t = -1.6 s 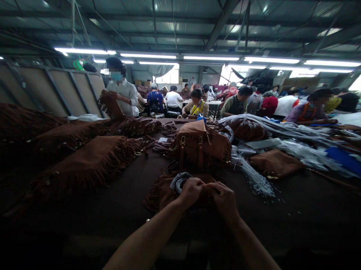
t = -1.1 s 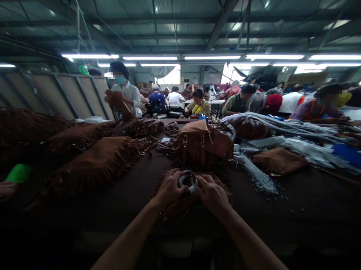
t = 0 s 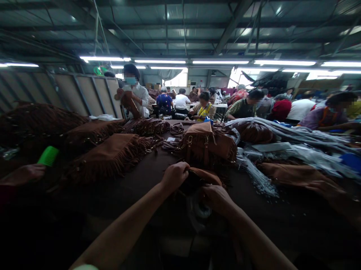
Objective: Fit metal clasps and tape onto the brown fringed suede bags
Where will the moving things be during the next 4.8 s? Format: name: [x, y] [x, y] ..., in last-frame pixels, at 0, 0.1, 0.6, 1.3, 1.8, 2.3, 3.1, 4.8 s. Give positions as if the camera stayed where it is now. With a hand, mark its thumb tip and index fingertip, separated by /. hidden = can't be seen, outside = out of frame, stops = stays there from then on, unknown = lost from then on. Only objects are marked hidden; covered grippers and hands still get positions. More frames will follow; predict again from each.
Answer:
brown fringed suede bag: [200, 180] [201, 180] [202, 179] [193, 181] [193, 181] [191, 184] [186, 184] [306, 171]
left hand: [186, 171]/[190, 168] [188, 179]/[191, 173] [188, 171]/[189, 171] [167, 190]/[166, 188] [165, 207]/[172, 198] [157, 196]/[160, 196] [152, 191]/[153, 193] unknown
right hand: [205, 197]/[200, 197] [205, 196]/[201, 197] [201, 197]/[200, 197] [198, 196]/[194, 188] [171, 206]/[171, 205] [174, 206]/[179, 207] [200, 203]/[200, 204] [220, 162]/[218, 159]

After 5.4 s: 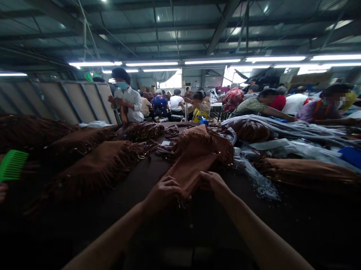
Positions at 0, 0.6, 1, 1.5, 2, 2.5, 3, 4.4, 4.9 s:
brown fringed suede bag: [191, 167] [175, 163] [182, 198] [184, 197] [189, 200] [192, 202] [189, 198] [184, 197] [184, 197]
left hand: [179, 191]/[183, 191] [180, 185]/[184, 182] [189, 197]/[197, 199] [201, 228]/[199, 230] [165, 219]/[160, 210] [197, 195]/[196, 194] [202, 204]/[211, 194] [204, 200]/[199, 202] [204, 200]/[200, 201]
right hand: [201, 169]/[199, 173] [185, 197]/[180, 195] [208, 207]/[206, 212] [208, 203]/[214, 213] [212, 198]/[219, 206] [211, 222]/[214, 230] [213, 204]/[211, 196] [237, 183]/[238, 187] [237, 170]/[235, 171]

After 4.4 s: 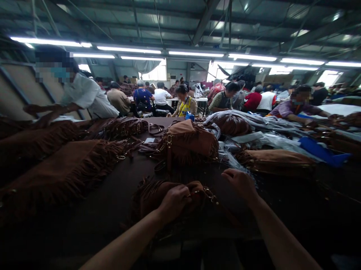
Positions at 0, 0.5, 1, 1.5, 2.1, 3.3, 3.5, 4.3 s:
brown fringed suede bag: [169, 199] [170, 199] [171, 202] [168, 203] [169, 204] [168, 207] [170, 207] [169, 204]
left hand: [190, 199]/[186, 201] [190, 199]/[186, 200] [191, 201]/[188, 197] [190, 202]/[188, 197] [188, 204]/[189, 199] [181, 190]/[183, 190] [183, 192]/[185, 190] [167, 170]/[168, 171]
right hand: [222, 177]/[222, 181] [221, 164]/[220, 165] [216, 170]/[215, 170] [193, 200]/[191, 203] [191, 202]/[190, 205] [184, 191]/[184, 189] [185, 191]/[186, 189] [189, 193]/[189, 191]

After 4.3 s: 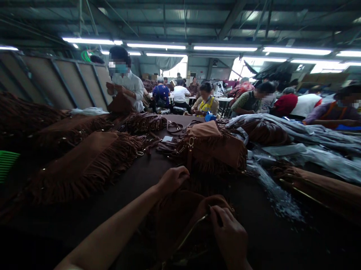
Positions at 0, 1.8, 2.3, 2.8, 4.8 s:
brown fringed suede bag: [189, 218] hidden hidden [204, 209] [190, 225]

